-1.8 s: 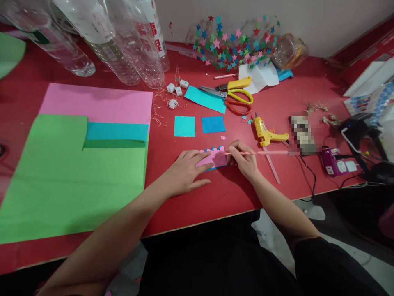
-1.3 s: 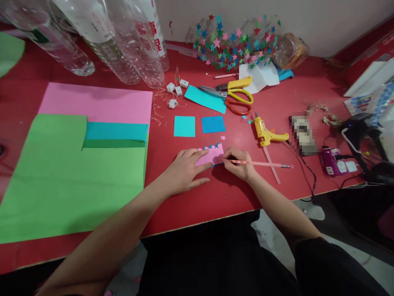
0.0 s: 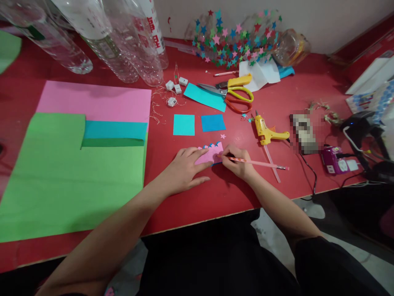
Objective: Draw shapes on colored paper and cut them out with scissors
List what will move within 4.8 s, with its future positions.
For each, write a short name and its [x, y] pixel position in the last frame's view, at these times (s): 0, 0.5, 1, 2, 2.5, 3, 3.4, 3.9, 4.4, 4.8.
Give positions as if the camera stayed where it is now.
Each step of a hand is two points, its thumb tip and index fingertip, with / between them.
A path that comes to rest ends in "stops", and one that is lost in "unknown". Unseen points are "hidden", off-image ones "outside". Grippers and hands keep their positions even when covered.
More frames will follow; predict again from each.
pink pencil: [255, 163] [257, 162] [257, 162] [255, 165] [257, 165] [255, 169] [254, 170] [247, 169] [232, 170] [233, 172]
left hand: [209, 178]/[212, 163] [208, 178]/[212, 162] [208, 178]/[212, 163] [208, 178]/[212, 162] [208, 178]/[212, 162] [208, 178]/[212, 162] [208, 178]/[213, 162] [206, 173]/[211, 162] [203, 166]/[206, 148] [202, 166]/[207, 149]
right hand: [224, 157]/[225, 160] [226, 160]/[227, 162] [225, 160]/[227, 163] [223, 159]/[224, 162] [226, 158]/[228, 161] [223, 161]/[224, 164] [222, 163]/[223, 166] [226, 147]/[220, 145] [215, 163]/[212, 150] [218, 162]/[215, 151]

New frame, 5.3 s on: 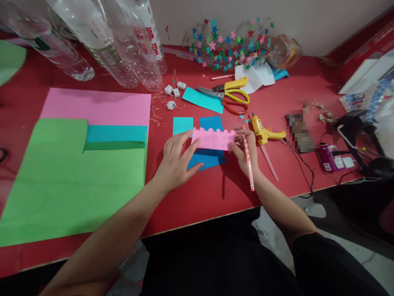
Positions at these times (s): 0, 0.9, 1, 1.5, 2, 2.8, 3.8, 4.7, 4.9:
pink pencil: [249, 161] [245, 174] [234, 174] [223, 177] [239, 156] [196, 110] [265, 116] [239, 167] [227, 182]
dark blue paper strip: [207, 159] [212, 159] [206, 159] [202, 160] [210, 162] [214, 166] [214, 167] [221, 171] [215, 171]
turquoise paper strip: [203, 100] [203, 100] [203, 100] [203, 100] [203, 100] [194, 93] [222, 112] [210, 151] [206, 155]
left hand: [202, 163]/[203, 141] [204, 171]/[210, 163] [200, 164]/[204, 156] [201, 170]/[200, 154] [191, 161]/[205, 158] [197, 167]/[210, 162] [203, 174]/[212, 163] [207, 170]/[204, 157] [185, 145]/[197, 149]
right hand: [230, 145]/[235, 135] [223, 148]/[217, 146] [217, 157]/[211, 156] [212, 164]/[209, 160] [225, 136]/[223, 135] [196, 100]/[199, 95] [236, 91]/[234, 94] [220, 140]/[218, 140] [208, 161]/[206, 163]

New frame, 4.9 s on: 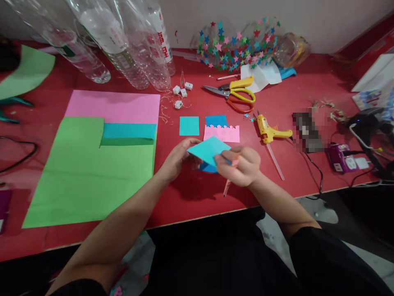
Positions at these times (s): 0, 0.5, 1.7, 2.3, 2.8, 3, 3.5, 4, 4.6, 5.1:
pink pencil: [230, 178] [216, 177] [257, 158] [261, 157] [251, 151] [247, 155] [245, 156] [245, 156] [243, 155] [242, 156]
turquoise paper strip: [211, 150] [209, 145] [224, 153] stops
left hand: [190, 141]/[202, 146] [199, 152]/[202, 145] [199, 154]/[200, 150] [209, 169]/[214, 164] [207, 173]/[214, 164] [206, 175]/[212, 164] stops
right hand: [212, 156]/[210, 158] [202, 164]/[201, 162] [236, 144]/[234, 142] [235, 135]/[229, 135] [219, 147]/[221, 150] [216, 151]/[219, 151] [214, 155]/[216, 156] [215, 155]/[217, 157] [213, 156]/[215, 159] [213, 151]/[217, 154]

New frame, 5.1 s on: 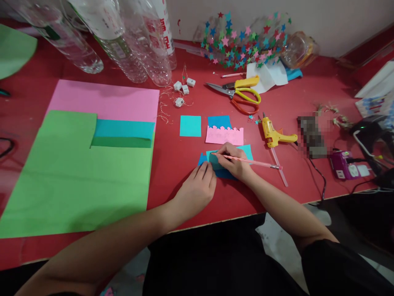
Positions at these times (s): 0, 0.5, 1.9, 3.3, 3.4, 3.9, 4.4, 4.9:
pink pencil: [247, 161] [251, 161] [245, 166] [247, 170] [247, 170] [253, 159] [255, 171] [255, 165]
right hand: [217, 155]/[220, 157] [219, 157]/[222, 159] [213, 158]/[215, 162] [215, 161]/[219, 165] [215, 162]/[218, 166] [220, 153]/[222, 157] [224, 164]/[222, 161] [221, 162]/[223, 164]

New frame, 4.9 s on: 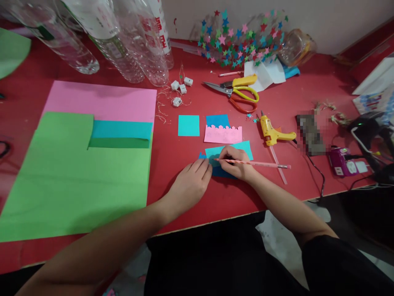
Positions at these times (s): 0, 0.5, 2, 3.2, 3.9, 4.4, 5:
pink pencil: [254, 164] [252, 167] [254, 168] [250, 168] [253, 172] [255, 172] [251, 178]
large light green paper sheet: [78, 178] [67, 186] stops
left hand: [205, 176]/[211, 166] [198, 165]/[208, 169] stops
right hand: [220, 161]/[222, 163] [218, 164]/[220, 167] [220, 164]/[223, 166] [217, 164]/[218, 167] [219, 163]/[223, 165] [220, 163]/[224, 165] [218, 168]/[219, 171]

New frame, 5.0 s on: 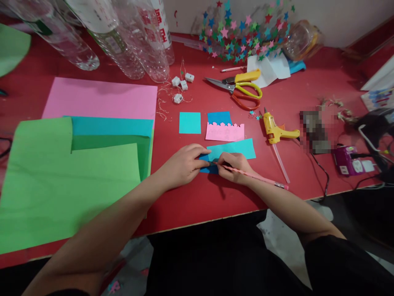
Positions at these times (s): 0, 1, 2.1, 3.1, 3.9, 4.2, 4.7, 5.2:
pink pencil: [254, 176] [258, 161] [256, 161] [260, 162] [254, 165] [254, 165] [259, 164] [257, 166]
right hand: [220, 166]/[221, 169] [223, 158]/[224, 158] [221, 155]/[224, 158] [225, 158]/[228, 160] [218, 158]/[221, 161] [218, 157]/[222, 161] [223, 155]/[228, 158] [223, 157]/[227, 160]

